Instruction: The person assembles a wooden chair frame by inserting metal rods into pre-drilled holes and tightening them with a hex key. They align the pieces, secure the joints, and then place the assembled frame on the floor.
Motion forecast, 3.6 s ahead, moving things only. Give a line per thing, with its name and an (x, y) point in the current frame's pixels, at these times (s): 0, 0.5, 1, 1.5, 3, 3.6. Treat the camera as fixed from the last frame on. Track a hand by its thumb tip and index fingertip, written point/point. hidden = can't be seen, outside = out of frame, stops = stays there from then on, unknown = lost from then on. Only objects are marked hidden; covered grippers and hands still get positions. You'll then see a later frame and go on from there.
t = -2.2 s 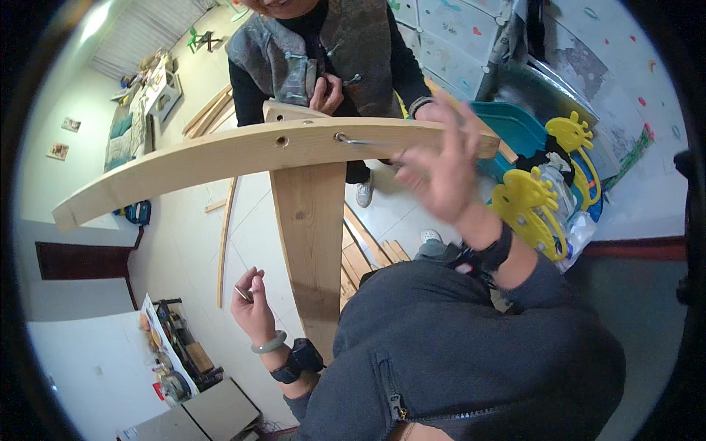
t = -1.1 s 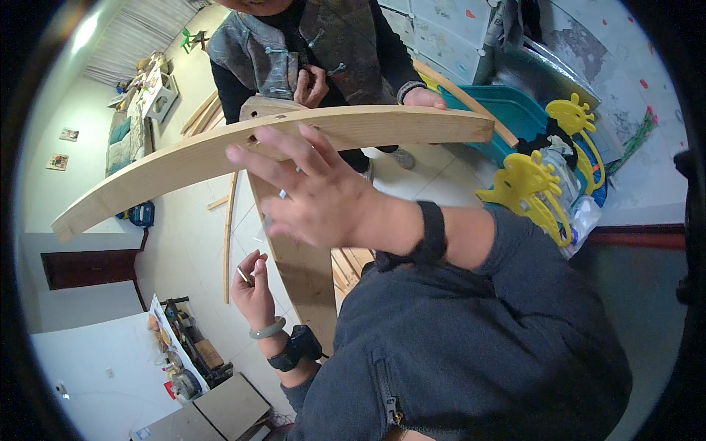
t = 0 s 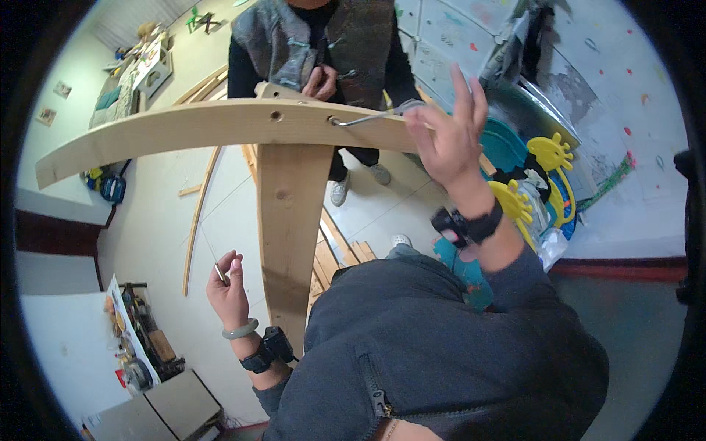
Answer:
silver hex key: (375, 116) (336, 140) (347, 112) (361, 80) hidden (363, 117)
long metal bolt: (221, 272) (220, 271) (211, 265) (207, 267) (219, 206) (233, 267)
long metal bolt: (332, 120) (326, 122) (329, 127) (332, 132) hidden (336, 135)
left hand: (234, 261)/(232, 255) (234, 257)/(234, 249) (227, 251)/(226, 242) (222, 253)/(221, 244) (240, 180)/(238, 167) (248, 230)/(244, 218)
right hand: (397, 127)/(411, 118) (319, 216)/(338, 203) (253, 160)/(267, 154) (340, 94)/(367, 86) (284, 153)/(287, 140) (371, 96)/(393, 85)

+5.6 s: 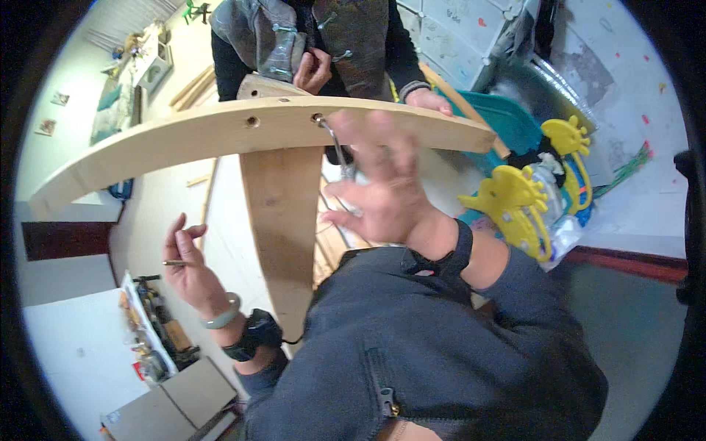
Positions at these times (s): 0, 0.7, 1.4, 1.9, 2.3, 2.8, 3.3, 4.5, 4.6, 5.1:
silver hex key: (340, 152) (353, 145) (362, 129) (341, 150) (343, 113) (346, 62) (253, 168) (434, 126) (455, 123) (422, 84)
long metal bolt: (175, 262) (190, 257) (186, 255) (177, 256) (190, 253) (204, 245) (161, 272) (344, 160) (348, 165) (323, 162)
long metal bolt: (320, 120) (326, 122) (326, 124) (321, 122) (320, 123) (319, 124) (315, 119) hidden hidden (307, 141)
left hand: (179, 232)/(181, 215) (199, 225)/(200, 211) (196, 219)/(195, 204) (186, 220)/(187, 205) (198, 220)/(199, 204) (219, 208)/(216, 192) (163, 229)/(160, 209) (317, 140)/(328, 116) (312, 140)/(323, 119) (325, 142)/(300, 150)
right hand: (320, 213)/(337, 195) (359, 182)/(359, 174) (388, 147)/(379, 134) (341, 180)/(336, 169) (294, 127)/(296, 113) (335, 124)/(330, 91) (334, 141)/(322, 137) (429, 138)/(416, 141) (452, 132)/(439, 135) (434, 91)/(431, 92)

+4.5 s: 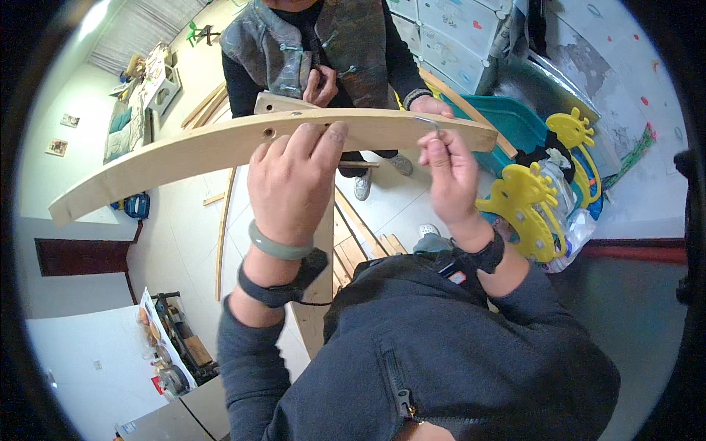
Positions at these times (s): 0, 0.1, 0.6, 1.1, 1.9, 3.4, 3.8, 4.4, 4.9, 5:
silver hex key: (435, 128) (454, 123) (422, 91) (399, 128) stops
long metal bolt: (355, 164) (359, 169) (336, 167) (348, 160) (360, 155) (345, 170) (332, 171) (328, 170) (288, 149) (286, 156)
curved wooden rail with attached plank: (270, 130) (270, 130) (270, 130) (288, 138) stops
left hand: (329, 148)/(337, 125) (324, 148)/(333, 128) (336, 150)/(314, 158) (329, 143)/(316, 159) (339, 144)/(326, 161) (315, 166)/(308, 170) (341, 159)/(318, 172) (328, 155)/(321, 173) (324, 136)/(315, 165) (316, 142)/(324, 171)
right hand: (431, 139)/(420, 144) (453, 132)/(441, 136) (433, 96)/(431, 97) (419, 151)/(391, 124) (414, 155)/(391, 130) stops

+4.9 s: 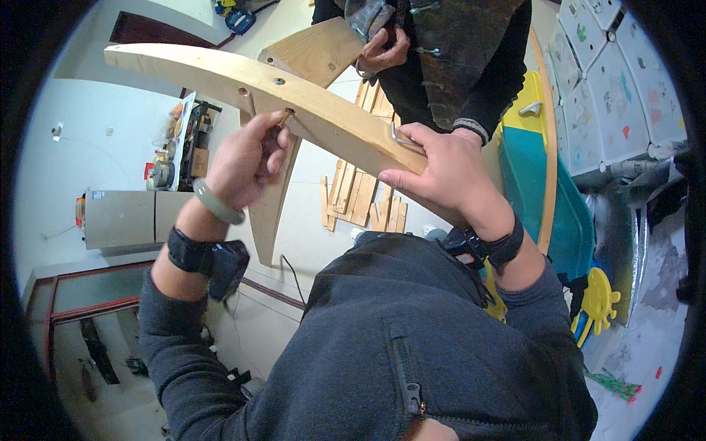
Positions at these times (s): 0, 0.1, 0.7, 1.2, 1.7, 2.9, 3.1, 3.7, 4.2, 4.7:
silver hex key: (400, 139) (400, 141) (403, 142) (404, 141) (298, 145) (365, 105) (375, 106) (353, 94) (333, 124) (336, 126)
long metal bolt: (253, 108) (251, 111) (274, 120) (263, 132) (242, 146) (269, 201) (271, 205) (267, 189) (264, 177) (259, 178)
curved wooden rail with attached plank: (274, 92) (275, 92) (277, 93) (274, 92) (260, 93) (310, 12) (278, 24) (294, 22) (314, 34) (320, 41)
left hand: (290, 113)/(274, 129) (283, 112)/(280, 138) (293, 121)/(292, 139) (265, 114)/(303, 139) (259, 140)/(276, 137) (256, 197)/(262, 186) (274, 211)/(276, 201) (267, 195)/(266, 186) (267, 180)/(268, 172) (264, 181)/(266, 173)
right hand: (384, 176)/(404, 137) (383, 176)/(403, 137) (386, 179)/(406, 138) (386, 174)/(406, 135) (297, 151)/(300, 126) (349, 104)/(385, 118) (357, 103)/(391, 118) (330, 83)/(371, 99) (322, 114)/(346, 132) (327, 129)/(344, 130)

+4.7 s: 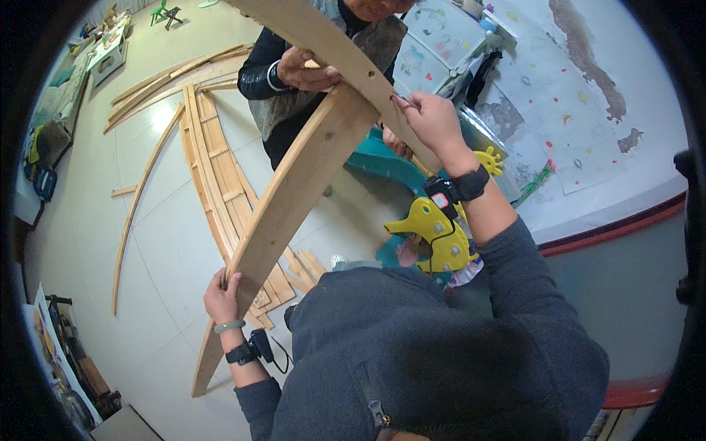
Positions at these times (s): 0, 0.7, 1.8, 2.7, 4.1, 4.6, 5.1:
silver hex key: (406, 101) (400, 101) (435, 137) (409, 141) (410, 132) (394, 119) (387, 107)
long metal bolt: (224, 280) (221, 277) (222, 271) (397, 126) (399, 117) (398, 119) (379, 99)
long metal bolt: (384, 110) (384, 110) (384, 110) (372, 121) (387, 119) (396, 112) (389, 115)
curved wooden rail with attached plank: (349, 61) (342, 61) (342, 96) (342, 96) (342, 96) (348, 105) (342, 106)
left hand: (236, 274)/(226, 270) (236, 275)/(223, 270) (229, 269)/(245, 262) (361, 129)/(359, 143) (373, 136)/(377, 139) (371, 122)/(396, 135) (377, 121)/(378, 137)
right hand: (401, 105)/(406, 105) (397, 105)/(403, 108) (413, 136)/(408, 128) (408, 141)/(405, 143) (407, 131)/(405, 133) (404, 127)/(402, 137) (397, 119)/(395, 130)

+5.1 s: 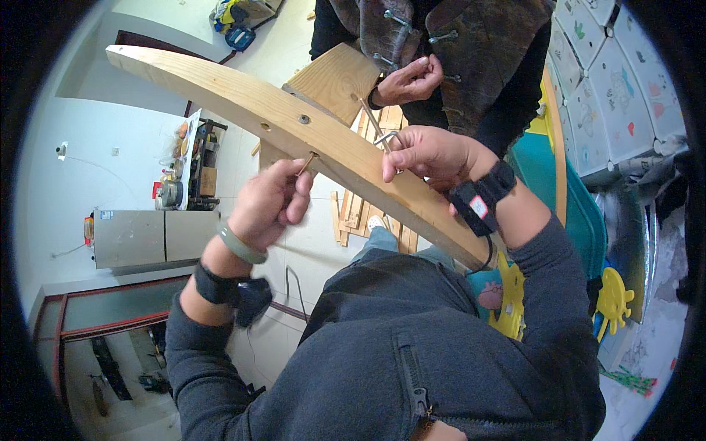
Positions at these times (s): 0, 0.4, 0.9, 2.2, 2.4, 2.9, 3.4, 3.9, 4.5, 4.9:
silver hex key: (390, 138) (399, 129) (390, 105) (436, 129) (442, 161) (410, 244) (413, 274) (462, 234) (483, 216) (490, 210)
long metal bolt: (374, 123) (380, 125) (366, 98) (407, 122) (411, 148) (385, 233) (384, 268) (433, 204) (452, 221) (460, 217)
long metal bolt: (307, 164) (309, 159) (290, 136) (335, 146) (331, 179) (254, 283) (388, 186) (431, 176) (471, 183) (471, 183)
curved wooden rail with attached plank: (297, 129) (299, 124) (287, 97) (341, 112) (331, 141) (295, 251) (287, 301) (305, 281) (314, 250) (324, 245)
left hand: (307, 163)/(300, 183) (310, 169)/(289, 176) (292, 144)/(270, 156) (312, 151)/(317, 148) (304, 192)/(307, 180) (232, 247)/(245, 236) (366, 201)/(370, 230) (397, 183)/(397, 200) (329, 233)/(344, 242) (251, 205)/(279, 195)
right hand: (386, 163)/(384, 175) (389, 158)/(387, 175) (377, 136)/(374, 160) (414, 162)/(416, 179) (420, 192)/(420, 210) (395, 276)/(382, 268) (399, 308)/(384, 290) (433, 230)/(413, 241) (459, 208)/(441, 217) (465, 200)/(448, 215)

